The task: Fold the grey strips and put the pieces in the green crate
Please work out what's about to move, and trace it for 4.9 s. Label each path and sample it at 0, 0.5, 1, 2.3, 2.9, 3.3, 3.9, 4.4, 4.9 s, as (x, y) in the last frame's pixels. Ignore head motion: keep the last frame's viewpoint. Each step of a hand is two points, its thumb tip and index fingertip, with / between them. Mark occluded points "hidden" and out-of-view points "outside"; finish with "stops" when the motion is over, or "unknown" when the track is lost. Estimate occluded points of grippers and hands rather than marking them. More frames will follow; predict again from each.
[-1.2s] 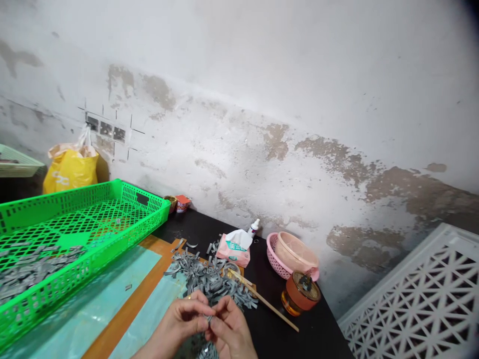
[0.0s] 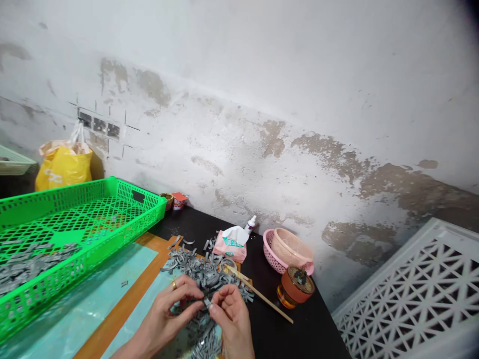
grey strip: (207, 303) (204, 314) (200, 317) (207, 304) (205, 310) (205, 308) (187, 284) hidden hidden
left hand: (202, 303)/(205, 303) (200, 313)/(199, 326) (196, 316)/(199, 324) (205, 305)/(201, 309) (207, 306)/(199, 313) (209, 303)/(201, 308) (194, 285)/(194, 285) (67, 247)/(60, 253) (197, 345)/(200, 349)
right hand: (212, 306)/(218, 298) (206, 315)/(214, 304) (203, 318)/(208, 310) (205, 309)/(207, 306) (211, 314)/(203, 311) (213, 311)/(204, 314) (217, 323)/(206, 327) (217, 333)/(211, 341) (212, 319)/(216, 316)

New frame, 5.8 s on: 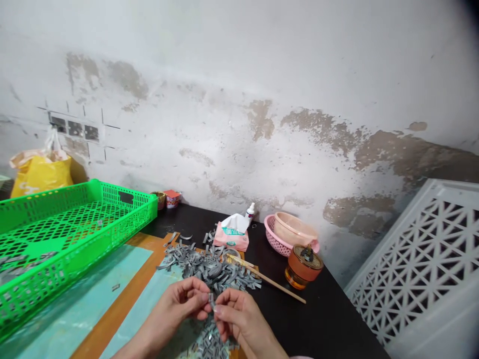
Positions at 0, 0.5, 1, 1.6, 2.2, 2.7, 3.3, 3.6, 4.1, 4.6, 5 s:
grey strip: (212, 301) (213, 305) (211, 299) (211, 303) (211, 310) (211, 320) (209, 324) (211, 316) (212, 319) stops
left hand: (212, 293)/(210, 298) (214, 307)/(206, 305) (209, 296)/(206, 289) (210, 298)/(208, 280) (212, 307)/(212, 283) (212, 315)/(212, 290) (214, 322)/(214, 302) (215, 308)/(214, 301) (210, 306)/(209, 294) (212, 313)/(208, 307) (215, 315)/(211, 310)
right hand: (214, 307)/(218, 308) (211, 305)/(215, 310) (214, 302)/(216, 305) (214, 305)/(216, 307) (214, 315)/(216, 317) (209, 323)/(217, 317) (207, 330)/(216, 323) (205, 323)/(218, 312) (217, 320)/(208, 320) (211, 325)/(213, 323) (211, 323)/(218, 319)

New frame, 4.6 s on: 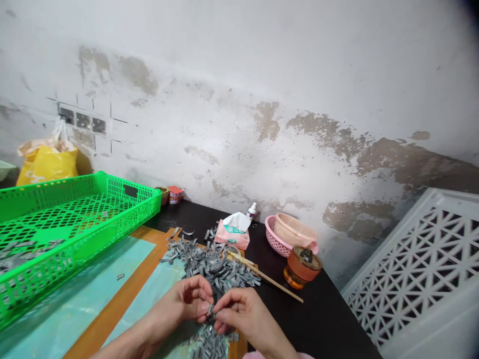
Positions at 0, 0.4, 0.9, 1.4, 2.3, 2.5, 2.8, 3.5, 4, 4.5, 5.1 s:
grey strip: (211, 311) (213, 314) (215, 311) (215, 289) (217, 296) (216, 297) (214, 301) (216, 298) (216, 296) (216, 298) (221, 297)
left hand: (215, 304)/(211, 299) (218, 307)/(213, 301) (218, 307)/(212, 305) (210, 292)/(211, 274) (219, 296)/(216, 295) (219, 296)/(216, 294) (218, 295)/(217, 294) (223, 298)/(221, 297) (222, 299)/(218, 298) (221, 299)/(218, 303) (225, 301)/(222, 304)
right hand: (214, 315)/(215, 315) (214, 314)/(219, 311) (214, 312)/(214, 307) (223, 296)/(224, 300) (219, 300)/(218, 299) (215, 305)/(215, 299) (219, 305)/(215, 310) (214, 297)/(220, 298) (217, 302)/(220, 294) (213, 303)/(219, 298) (215, 302)/(224, 294)

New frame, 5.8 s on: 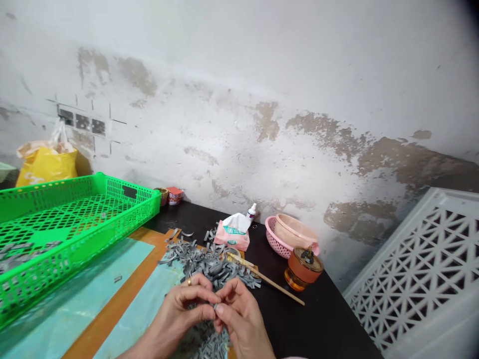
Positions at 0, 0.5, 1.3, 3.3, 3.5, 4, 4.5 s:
left hand: (220, 307)/(221, 308) (220, 305)/(220, 309) (219, 303)/(221, 300) (97, 268)/(101, 257) (177, 304)/(182, 307) (210, 293)/(204, 302) (211, 287)/(203, 293)
right hand: (218, 305)/(224, 300) (219, 305)/(224, 302) (216, 304)/(224, 293) (221, 296)/(220, 294) (225, 294)/(227, 279) (218, 297)/(225, 283) (217, 298)/(215, 292)

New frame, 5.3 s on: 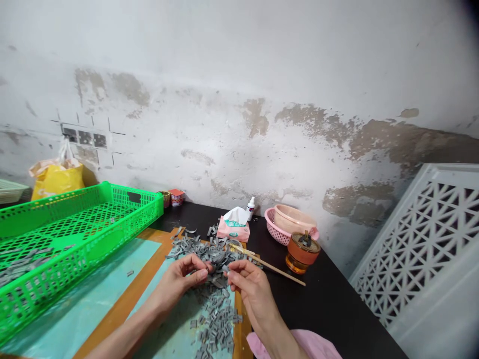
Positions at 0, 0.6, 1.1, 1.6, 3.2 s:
grey strip: (225, 273) (217, 278) (216, 281) (219, 284) (217, 287)
left hand: (212, 271)/(204, 273) (217, 277)/(212, 274) (218, 283)/(215, 279) (220, 287)/(218, 282) (221, 291)/(219, 284)
right hand: (227, 274)/(228, 269) (219, 281)/(221, 278) (217, 284)/(220, 281) (219, 289)/(223, 284) (216, 289)/(224, 276)

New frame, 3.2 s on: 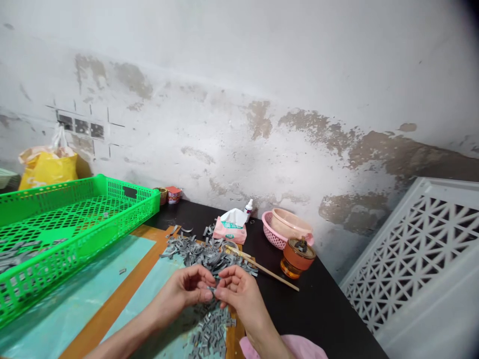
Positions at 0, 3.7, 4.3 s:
grey strip: (213, 290) (219, 276) (211, 290)
left hand: (217, 295)/(214, 287) (212, 275)/(208, 270) (213, 286)/(208, 283)
right hand: (211, 293)/(220, 279) (212, 284)/(209, 266) (217, 290)/(216, 292)

